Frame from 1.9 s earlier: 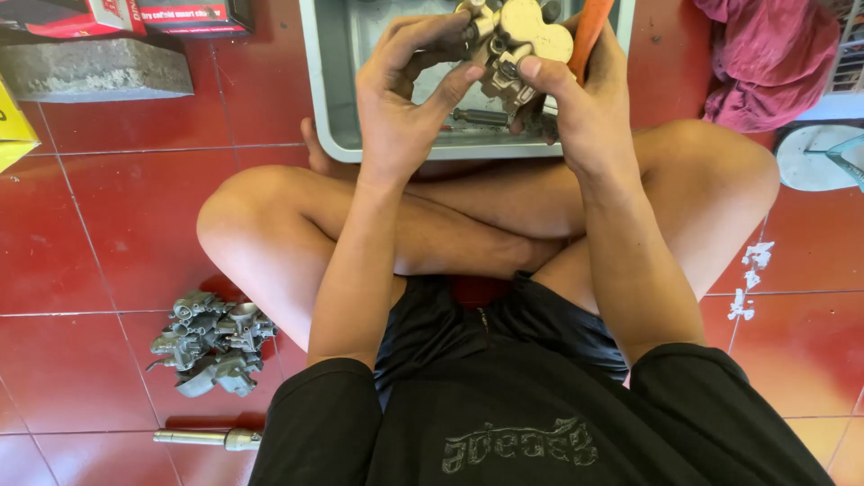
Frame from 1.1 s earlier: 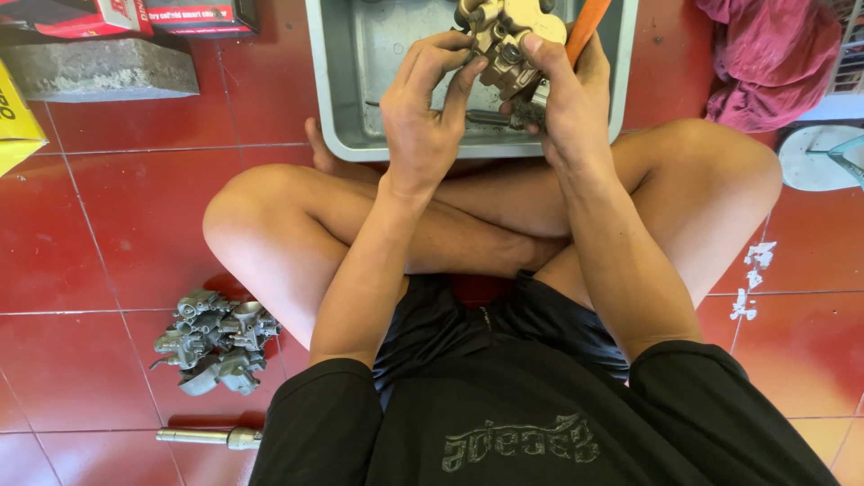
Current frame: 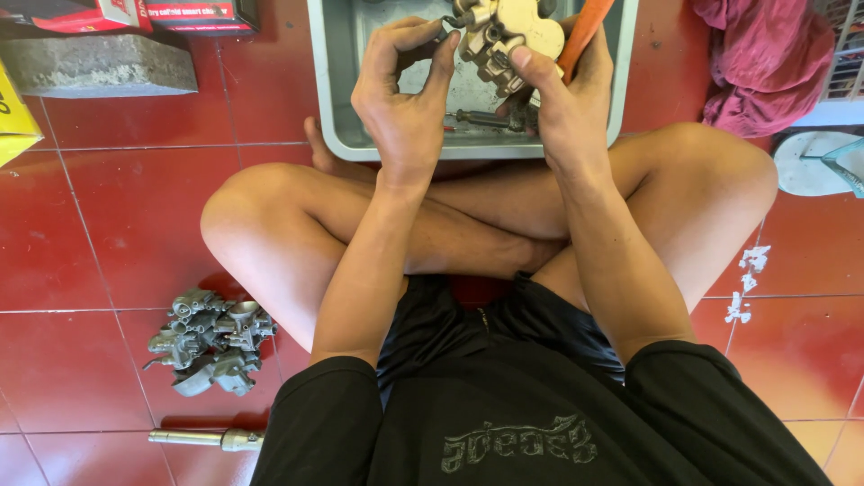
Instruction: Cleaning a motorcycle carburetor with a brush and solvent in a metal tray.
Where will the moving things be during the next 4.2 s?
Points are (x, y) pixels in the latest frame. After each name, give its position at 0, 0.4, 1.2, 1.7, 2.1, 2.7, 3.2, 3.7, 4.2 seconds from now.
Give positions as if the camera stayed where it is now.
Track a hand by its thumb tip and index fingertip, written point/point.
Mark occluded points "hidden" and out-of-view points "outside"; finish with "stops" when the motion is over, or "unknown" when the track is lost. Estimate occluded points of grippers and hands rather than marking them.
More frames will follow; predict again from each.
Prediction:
left hand: (457, 43)/(437, 30) (454, 44)/(435, 42) (431, 41)/(414, 31) (437, 42)/(421, 27) (438, 42)/(420, 27) (445, 40)/(431, 37) (449, 39)/(453, 19) (450, 41)/(444, 38) (465, 52)/(439, 12)
right hand: (522, 54)/(546, 32) (517, 59)/(537, 39) (506, 70)/(537, 42) (495, 74)/(537, 36) (517, 61)/(545, 32) (516, 59)/(545, 32) (518, 58)/(540, 38) (505, 66)/(546, 29) (519, 55)/(549, 34)

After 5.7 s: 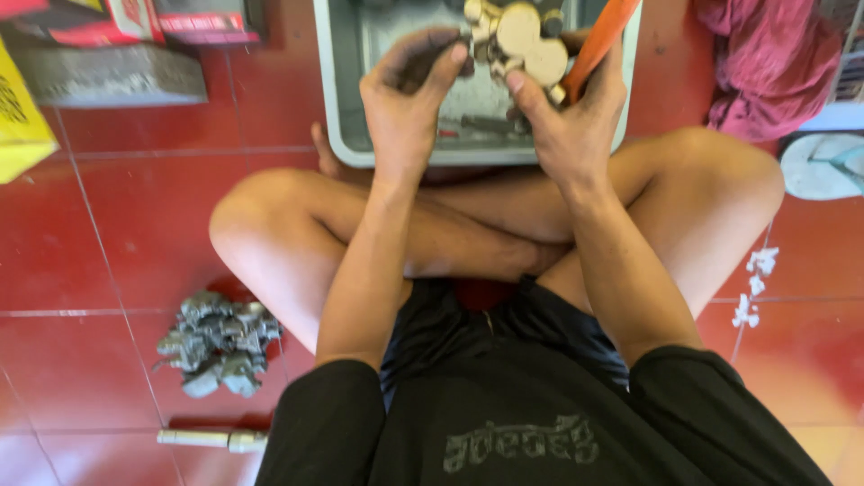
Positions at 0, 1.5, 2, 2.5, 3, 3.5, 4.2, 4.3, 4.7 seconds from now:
gold metal caliper-like part: (520, 51) (524, 57) (525, 54) (521, 57) (477, 77) (460, 67) (474, 85) (478, 81) (462, 74)
orange-handled paintbrush: (594, 51) (585, 56) (587, 55) (582, 46) (579, 49) (498, 46) stops
left hand: (461, 57)/(453, 38) (501, 92)/(493, 80) (514, 97)/(503, 88) (501, 80)/(493, 60) (418, 50)/(454, 42) (405, 56)/(426, 17) (442, 61)/(463, 24) (457, 59)/(467, 25) (438, 53)/(446, 35)
right hand: (512, 75)/(560, 32) (553, 53)/(555, 38) (548, 52)/(545, 47) (544, 46)/(538, 29) (516, 45)/(561, 44) (457, 113)/(475, 56) (491, 74)/(495, 58) (501, 64)/(504, 52) (477, 84)/(479, 73)

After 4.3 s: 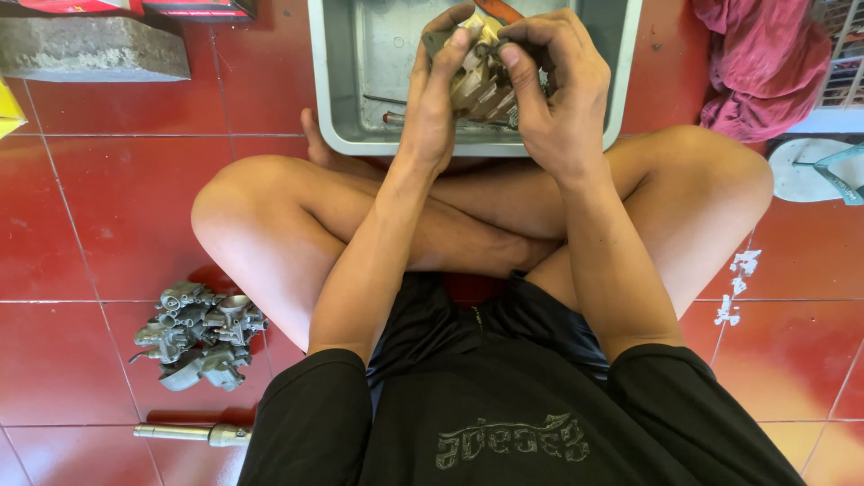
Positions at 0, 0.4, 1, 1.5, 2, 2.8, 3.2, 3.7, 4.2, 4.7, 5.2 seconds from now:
gold metal caliper-like part: (481, 68) (465, 59) (452, 56) (451, 52) (455, 50) (451, 48) (455, 46) (463, 49) (483, 67) stops
left hand: (460, 43)/(471, 11) (441, 37)/(448, 20) (410, 39)/(427, 23) (394, 34)/(425, 26) (410, 27)/(434, 24) (410, 52)/(410, 25) (439, 69)/(417, 29) (447, 73)/(429, 33) (445, 42)/(464, 25) (453, 44)/(465, 31) (452, 41)/(469, 28)
right hand: (505, 50)/(509, 37) (480, 69)/(483, 58) (475, 71)/(478, 69) (454, 99)/(458, 94) (451, 92)/(459, 93) (478, 85)/(498, 81) (484, 81)/(501, 81) (478, 76)/(502, 75) (481, 74)/(493, 23) (494, 71)/(493, 32) (525, 34)/(506, 24)

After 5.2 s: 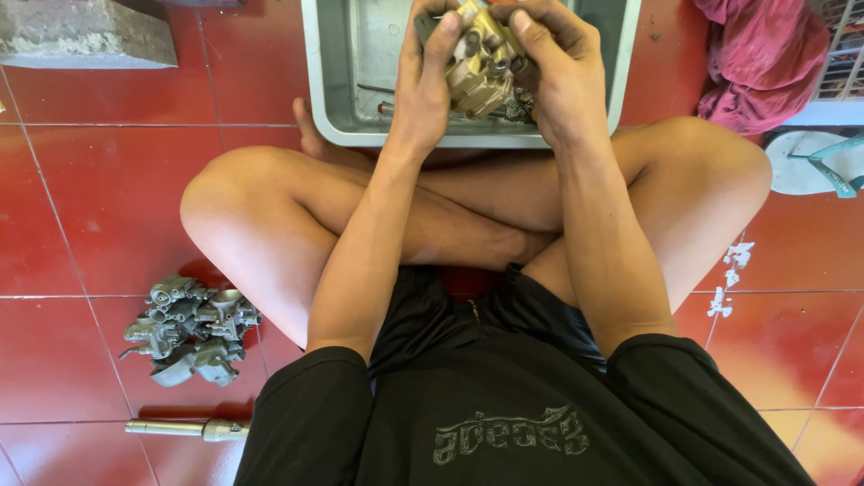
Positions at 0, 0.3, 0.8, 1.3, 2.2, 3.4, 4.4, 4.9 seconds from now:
gold metal caliper-like part: (481, 59) (472, 56) (437, 27) (427, 12) (437, 25) (448, 41) (456, 40) (471, 34)
orange-handled paintbrush: (505, 12) (505, 12) (502, 46) (379, 11) outside (379, 22) outside outside
left hand: (447, 26)/(465, 12) (431, 17)/(455, 3) (441, 18)/outside (469, 29)/outside (468, 62)/outside (474, 73)/(426, 5) (479, 57)/(459, 35) (507, 69)/outside
right hand: (522, 20)/(503, 9) outside (538, 57)/(540, 22) (459, 37)/outside (474, 27)/(481, 30) (472, 44)/(475, 15) (494, 22)/outside outside

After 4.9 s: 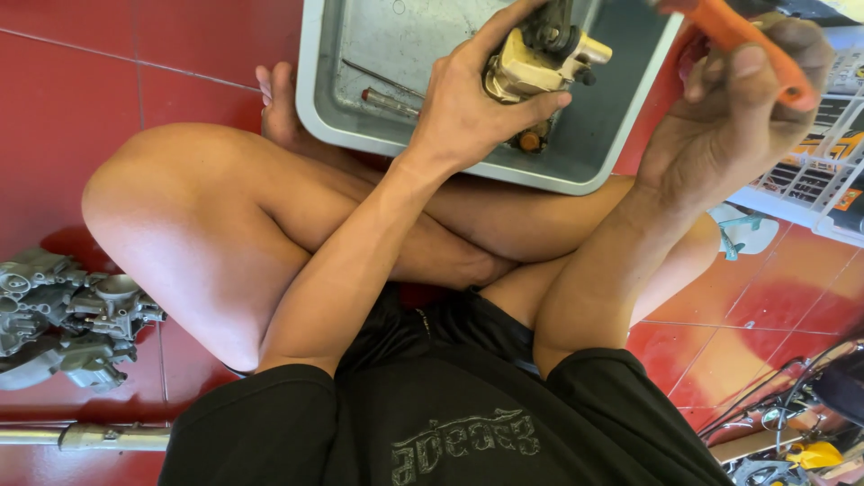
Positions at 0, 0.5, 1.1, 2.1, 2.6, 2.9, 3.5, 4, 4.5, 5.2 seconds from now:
gold metal caliper-like part: (537, 59) (523, 71) (501, 69) (488, 48) (493, 44) (489, 32) (469, 21) (466, 26) (484, 32) (471, 33)
orange-handled paintbrush: (722, 24) (700, 71) (645, 98) (628, 82) (609, 52) (595, 45) (570, 79) (579, 85) (582, 72) (563, 73)
left hand: (562, 109)/(540, 3) (540, 63)/outside (475, 13)/(529, 15) (451, 2)/outside (465, 8)/outside (455, 12)/outside (435, 3)/outside outside outside outside
right hand: (757, 54)/(787, 37) (794, 105)/(799, 72) (730, 95)/(744, 76) (714, 91)/(718, 79) (678, 63)/(685, 44) (636, 64)/(650, 54) (583, 95)/(612, 86) (609, 101)/(621, 92) (610, 84)/(620, 75) (583, 85)/(584, 91)

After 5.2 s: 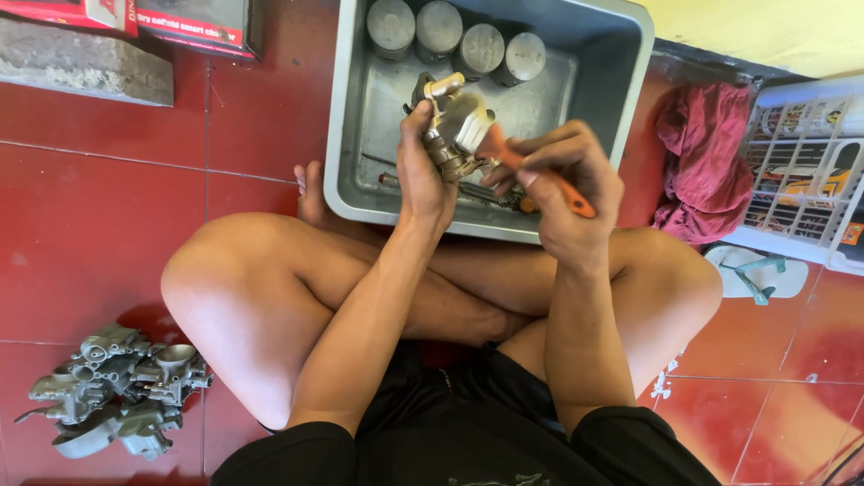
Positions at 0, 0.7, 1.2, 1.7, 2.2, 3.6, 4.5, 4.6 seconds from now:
gold metal caliper-like part: (454, 132) (461, 139) (461, 127) (488, 156) (506, 173) (489, 165) (481, 155) (482, 153)
orange-handled paintbrush: (510, 157) (555, 144) (637, 147) (569, 137) (592, 131) (561, 147) (548, 153) (548, 159)
left hand: (418, 105)/(443, 102) (424, 98)/(459, 97) (421, 76)/(446, 75) (447, 110)/(470, 119) (482, 128)/(496, 143) (476, 134)/(492, 126) (470, 135)/(477, 118) (469, 134)/(477, 120)
right hand: (526, 164)/(529, 167) (565, 149)/(566, 153) (657, 149)/(666, 138) (531, 141)/(559, 121) (546, 147)/(567, 122) (515, 153)/(530, 132) (490, 171)/(493, 154) (492, 179)/(493, 170)

